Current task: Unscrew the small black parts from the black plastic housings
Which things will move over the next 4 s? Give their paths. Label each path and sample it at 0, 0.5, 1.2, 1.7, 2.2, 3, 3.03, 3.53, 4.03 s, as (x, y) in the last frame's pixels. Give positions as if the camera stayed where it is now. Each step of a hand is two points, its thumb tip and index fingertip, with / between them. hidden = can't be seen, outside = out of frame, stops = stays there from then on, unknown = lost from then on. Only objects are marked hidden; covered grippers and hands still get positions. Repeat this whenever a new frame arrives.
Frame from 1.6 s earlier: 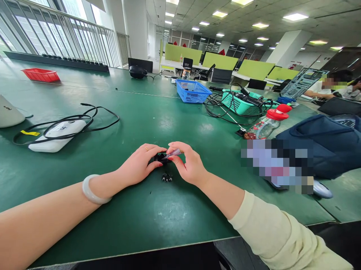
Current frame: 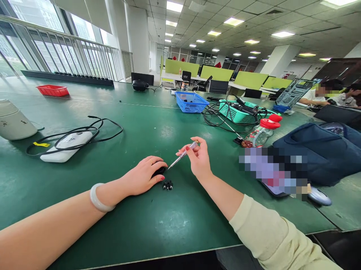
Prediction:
black plastic housing: (160, 171) (157, 169) (139, 166) (71, 163) (62, 165) (54, 167) (53, 167) (48, 170) (48, 170)
left hand: (164, 175)/(167, 169) (163, 172)/(160, 170) (145, 169)/(143, 168) (80, 163)/(77, 160) (75, 164)/(69, 161) (70, 163)/(57, 161) (69, 163)/(55, 161) (119, 173)/(116, 150) (165, 189)/(170, 187)
right hand: (186, 146)/(191, 141) (180, 145)/(183, 143) stops

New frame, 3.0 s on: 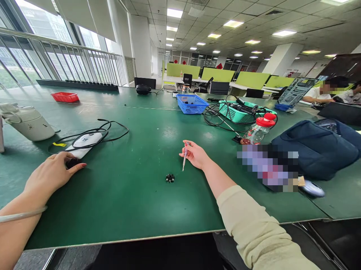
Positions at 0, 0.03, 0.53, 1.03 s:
left hand: (85, 160)/(74, 159) (85, 160)/(72, 159) (128, 166)/(124, 147) (168, 182)/(172, 180)

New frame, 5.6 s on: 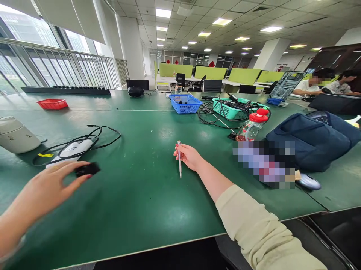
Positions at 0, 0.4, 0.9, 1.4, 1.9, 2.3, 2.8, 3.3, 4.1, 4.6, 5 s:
slim lilac screwdriver: (179, 158) (188, 156) (181, 154) (177, 163) (184, 155) (182, 151) (180, 152) (178, 151) (178, 153) (176, 154) (176, 151)
black plastic housing: (87, 170) (160, 162) stops
left hand: (88, 172)/(90, 164) (162, 165)/(162, 160) (163, 168)/(164, 157) stops
right hand: (174, 144)/(176, 149) (184, 135)/(185, 150) (177, 141)/(183, 151) (161, 162)/(170, 172) (178, 143)/(181, 161) (180, 139)/(184, 151) (175, 141)/(179, 153) (171, 141)/(177, 153) (177, 138)/(176, 152) (174, 144)/(177, 153) (177, 143)/(176, 148)

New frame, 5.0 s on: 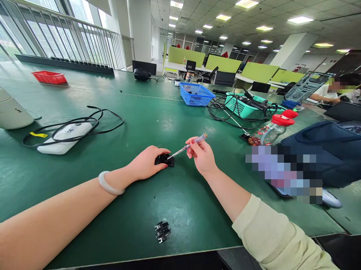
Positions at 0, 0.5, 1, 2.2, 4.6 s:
slim lilac screwdriver: (187, 147) (182, 149) (187, 152) (195, 145) (195, 145)
left hand: (167, 164)/(171, 155) (167, 164)/(171, 155) (167, 164)/(171, 155) (154, 164)/(154, 157) unknown
right hand: (190, 139)/(187, 144) (178, 150)/(180, 143) (186, 151)/(189, 139) (196, 138)/(203, 128) (195, 138)/(201, 128)

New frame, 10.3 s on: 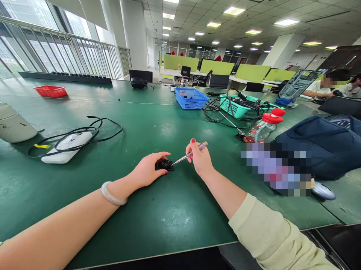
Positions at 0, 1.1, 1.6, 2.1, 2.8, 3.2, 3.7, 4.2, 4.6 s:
slim lilac screwdriver: (190, 154) (183, 178) (184, 179) (185, 170) (191, 155) (188, 156) (191, 153) stops
left hand: (167, 171)/(171, 155) (166, 171)/(171, 156) (166, 169)/(170, 160) (166, 168)/(170, 159) (167, 170)/(171, 157) (168, 169)/(171, 161) (171, 173)/(174, 157) (175, 176)/(175, 150) (176, 176)/(174, 147)
right hand: (191, 138)/(187, 155) (164, 190)/(180, 182) (164, 190)/(179, 182) (167, 176)/(182, 177) (193, 139)/(192, 155) (188, 141)/(189, 155) (195, 138)/(194, 152) (194, 133)/(194, 150) (193, 133)/(195, 149)

